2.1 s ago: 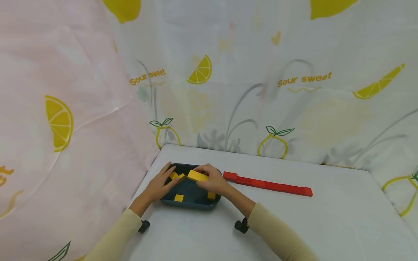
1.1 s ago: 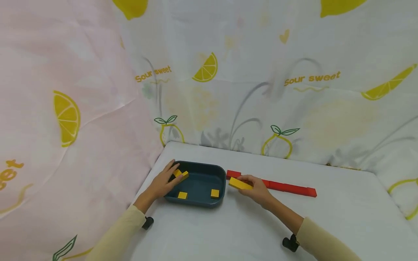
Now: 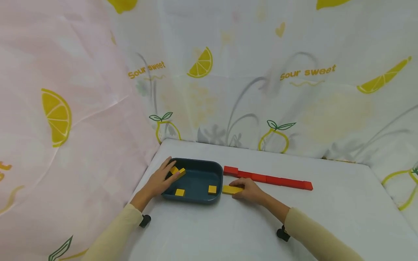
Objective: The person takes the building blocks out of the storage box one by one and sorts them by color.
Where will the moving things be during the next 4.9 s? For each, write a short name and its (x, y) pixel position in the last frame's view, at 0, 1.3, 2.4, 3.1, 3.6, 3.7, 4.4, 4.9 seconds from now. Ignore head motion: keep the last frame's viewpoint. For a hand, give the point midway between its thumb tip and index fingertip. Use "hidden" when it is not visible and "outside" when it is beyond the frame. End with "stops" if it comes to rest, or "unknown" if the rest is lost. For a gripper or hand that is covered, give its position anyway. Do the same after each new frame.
right hand: (226, 191) (226, 191) (227, 189) (223, 176) (201, 177) (196, 177) (174, 177) (171, 177)

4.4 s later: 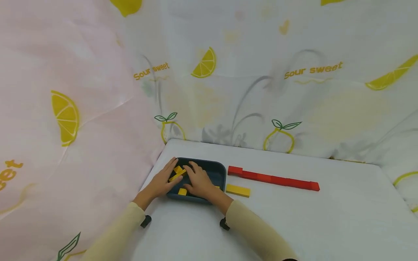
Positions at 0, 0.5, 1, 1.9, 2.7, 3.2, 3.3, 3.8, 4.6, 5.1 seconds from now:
long yellow block: (178, 175) (177, 178) (181, 178) (182, 178) (182, 179) (193, 171) (194, 171) (197, 172) (229, 174) (247, 181)
right hand: (179, 176) (176, 176) (182, 179) (180, 180) (182, 179) (193, 173) (194, 173) (197, 174) (227, 178) (245, 185)

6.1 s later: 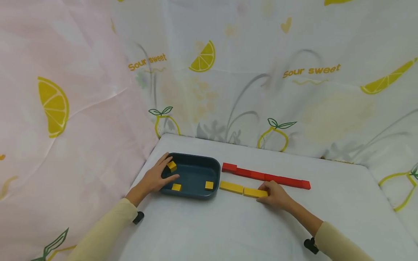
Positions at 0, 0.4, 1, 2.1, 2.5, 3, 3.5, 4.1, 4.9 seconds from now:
right hand: (254, 195) (254, 195) (254, 196) (253, 194) (254, 190) (235, 180) (204, 179) (179, 170) (163, 170)

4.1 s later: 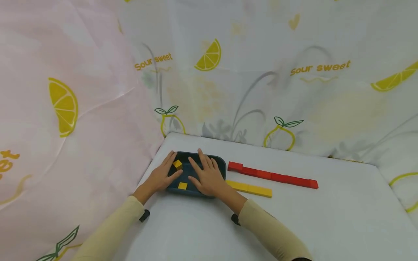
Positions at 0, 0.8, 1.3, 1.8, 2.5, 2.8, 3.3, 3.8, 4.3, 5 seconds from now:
small yellow cube: (178, 165) (178, 165) (181, 172) (184, 171) (186, 168) (186, 167) (186, 163) (201, 168) (240, 176) (278, 184)
right hand: (185, 169) (169, 169) (172, 172) (176, 175) (176, 170) (178, 168) (178, 165) (193, 168) (233, 177) (270, 186)

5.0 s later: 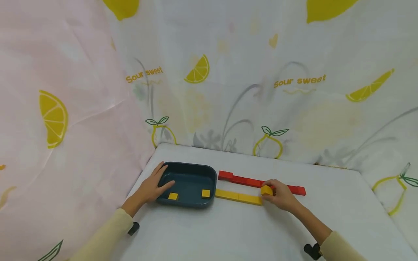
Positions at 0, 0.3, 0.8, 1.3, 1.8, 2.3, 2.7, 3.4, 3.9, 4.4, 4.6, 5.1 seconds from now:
small yellow cube: (266, 191) (269, 196) (267, 199) (266, 199) (266, 199) (267, 199) (266, 199) hidden hidden (266, 200) stops
right hand: (259, 193) (261, 198) (259, 202) (258, 203) (258, 202) (257, 202) (258, 200) (243, 190) (214, 182) (190, 184) (184, 184) (172, 183)

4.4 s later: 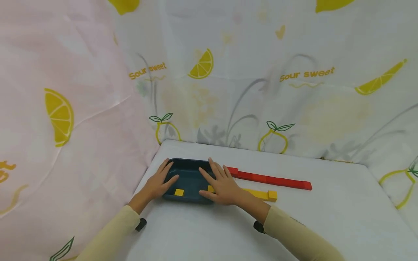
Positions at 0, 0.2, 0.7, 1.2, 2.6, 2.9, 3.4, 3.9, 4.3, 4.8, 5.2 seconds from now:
small yellow cube: (179, 192) (179, 192) (179, 192) (179, 192) (186, 183) (186, 177) (188, 178) (188, 180) (186, 180) (192, 174) (199, 175)
right hand: (196, 181) (190, 181) (177, 181) (174, 183) (179, 187) (178, 180) (178, 182) (178, 185) (177, 184) (181, 175) (190, 179)

